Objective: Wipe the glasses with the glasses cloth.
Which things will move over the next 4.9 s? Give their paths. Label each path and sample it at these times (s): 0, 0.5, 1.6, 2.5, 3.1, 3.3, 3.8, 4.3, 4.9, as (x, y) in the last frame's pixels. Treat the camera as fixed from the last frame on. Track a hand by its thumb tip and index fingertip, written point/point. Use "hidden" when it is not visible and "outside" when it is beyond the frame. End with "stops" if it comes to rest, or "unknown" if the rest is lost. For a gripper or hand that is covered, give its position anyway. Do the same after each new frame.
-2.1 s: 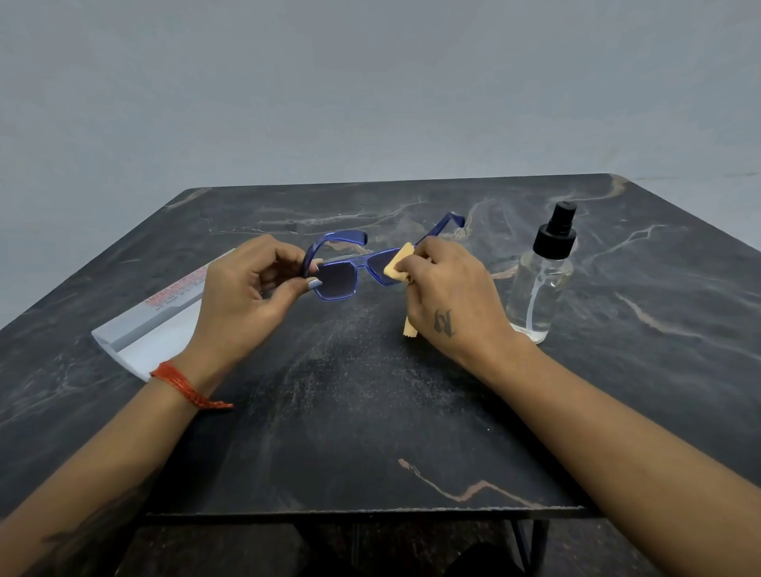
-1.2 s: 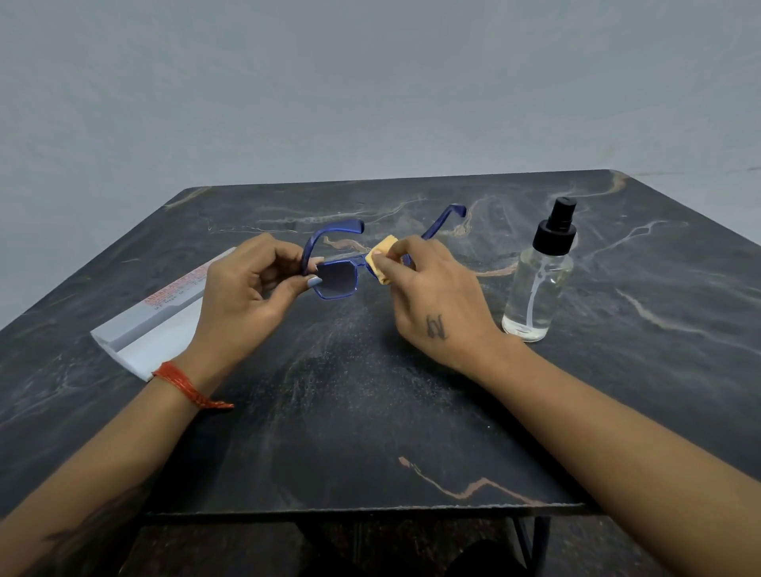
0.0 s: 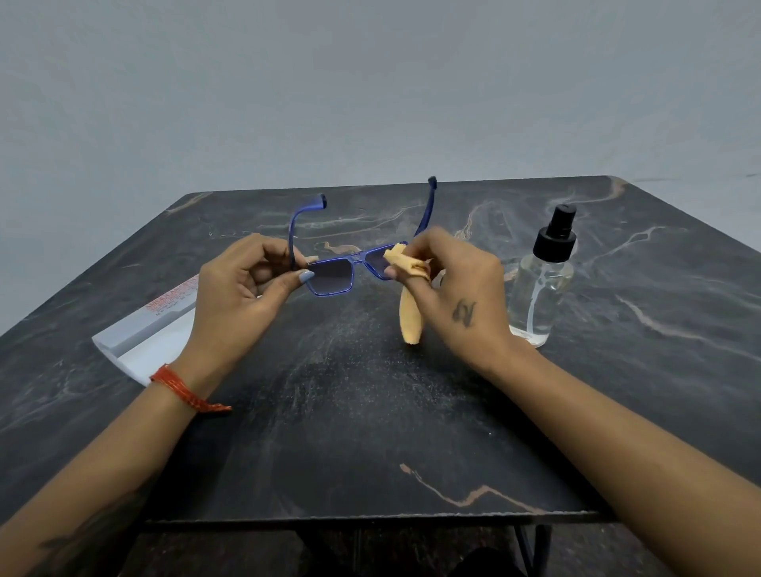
blue sunglasses: (358, 257) (357, 258) (355, 262) (350, 255) (342, 252) stops
yellow glasses cloth: (409, 285) (418, 281) (416, 286) (391, 272) (378, 261) (364, 262) (367, 263) (377, 260) (365, 266)
left hand: (310, 269)/(306, 255) (303, 259)/(301, 235) (358, 274)/(357, 250) (352, 263)/(351, 246) (345, 258)/(344, 240) (347, 260)/(349, 242) (343, 256)/(344, 240) (345, 256)/(346, 240) (340, 256)/(341, 237)
right hand: (386, 260)/(407, 254) (408, 240)/(409, 246) (407, 243)/(407, 262) (400, 268)/(388, 257) (393, 288)/(373, 263) (391, 297)/(362, 266) (397, 293)/(375, 256) (404, 295)/(385, 269) (396, 298)/(363, 277)

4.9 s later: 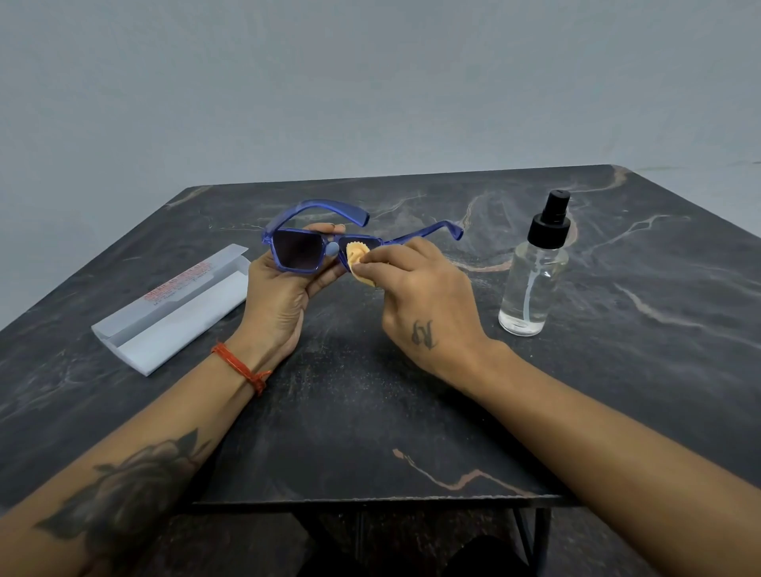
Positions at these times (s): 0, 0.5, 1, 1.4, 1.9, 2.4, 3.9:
yellow glasses cloth: (359, 258) (359, 256) (355, 242) (376, 249) (367, 263) (374, 276) (366, 261)
right hand: (390, 289)/(357, 269) (394, 286)/(358, 260) (391, 290)/(353, 246) (403, 292)/(384, 255) (387, 301)/(370, 280) (379, 297)/(380, 264) (387, 281)/(367, 272)

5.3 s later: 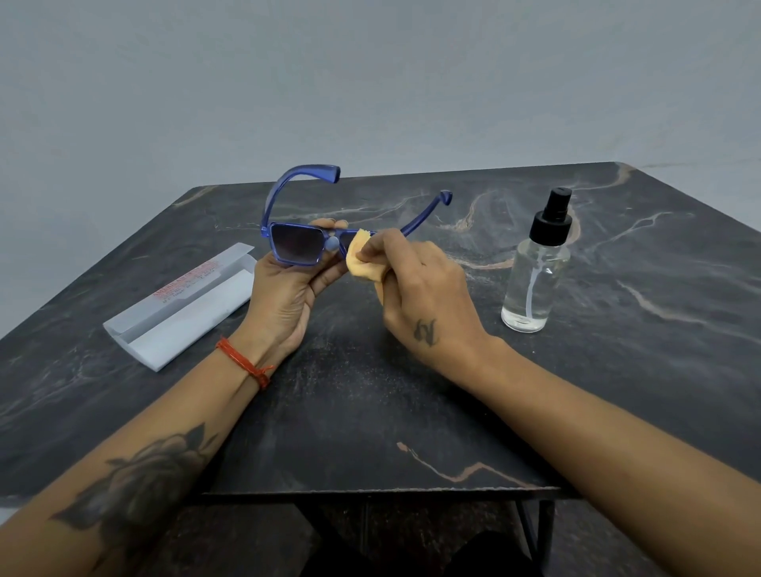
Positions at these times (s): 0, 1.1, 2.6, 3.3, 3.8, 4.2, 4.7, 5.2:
yellow glasses cloth: (363, 261) (361, 260) (356, 267) (373, 270) (366, 279) (356, 281) (370, 275) (358, 279)
right hand: (397, 281)/(376, 256) (377, 297)/(359, 242) (372, 276)/(348, 247) (375, 274)/(374, 217) (376, 276)/(374, 259) (373, 282)/(359, 261) (375, 268)/(377, 229) (368, 275)/(353, 232)

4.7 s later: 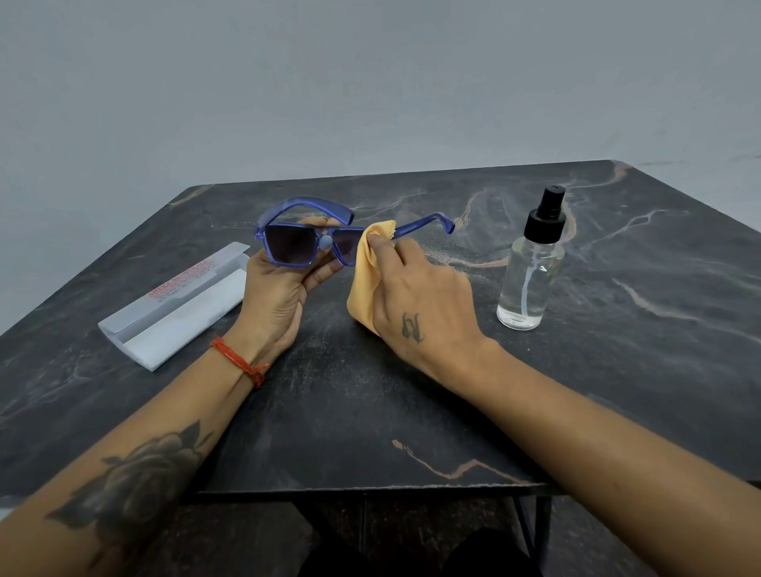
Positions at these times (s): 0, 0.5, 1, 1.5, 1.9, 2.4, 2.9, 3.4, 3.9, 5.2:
yellow glasses cloth: (366, 274) (354, 277) (356, 288) (369, 255) (355, 263) (354, 268) (368, 271) (356, 269) stops
right hand: (371, 267)/(373, 227) (364, 273)/(349, 230) (371, 274)/(342, 248) (391, 279)/(381, 256) (372, 289)/(345, 236) (361, 274)/(342, 241) (372, 282)/(369, 217) (363, 284)/(347, 228) (368, 294)/(345, 249) (370, 281)/(353, 262)

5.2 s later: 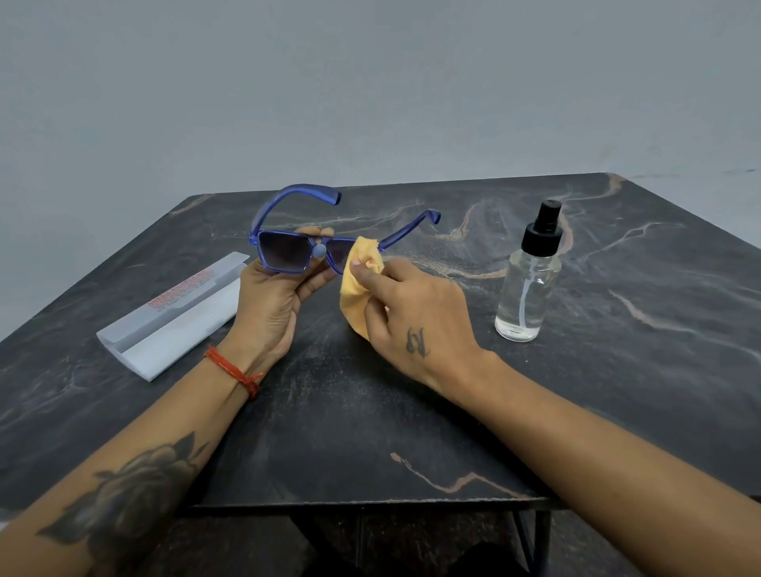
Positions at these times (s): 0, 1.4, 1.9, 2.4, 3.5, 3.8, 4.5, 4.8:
blue sunglasses: (320, 243) (333, 242) (334, 245) stops
yellow glasses cloth: (358, 283) (361, 282) (375, 263) (376, 263) (356, 263) (372, 260) (371, 253) (351, 249)
left hand: (323, 250)/(325, 235) (330, 252)/(335, 242) (334, 256)/(333, 259) (335, 260)/(335, 263) stops
right hand: (369, 293)/(352, 273) (373, 265)/(368, 245) (396, 241)/(387, 227) (391, 273)/(387, 269) (378, 283)/(363, 275) (391, 271)/(377, 247) (384, 270)/(372, 255) (377, 285)/(349, 263)

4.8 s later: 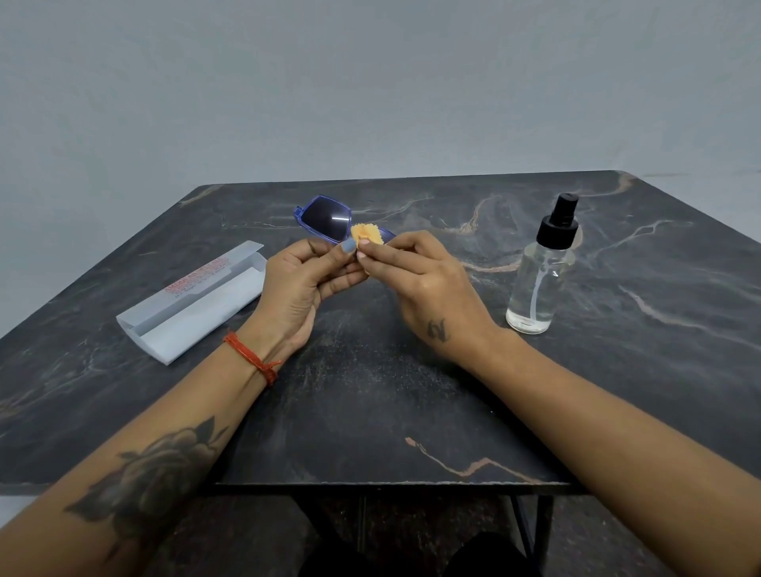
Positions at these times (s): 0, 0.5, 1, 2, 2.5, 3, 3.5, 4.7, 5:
yellow glasses cloth: (367, 236) (389, 236) (378, 255) (388, 237) (396, 243) (386, 250) (380, 246) (395, 245) (380, 224)
right hand: (392, 272)/(366, 250) (403, 251)/(389, 237) (404, 269)/(382, 262) (384, 245)/(389, 234) (407, 244)/(400, 209) (384, 264)/(400, 264) (391, 257)/(378, 239) (417, 248)/(391, 235) (398, 260)/(368, 234)

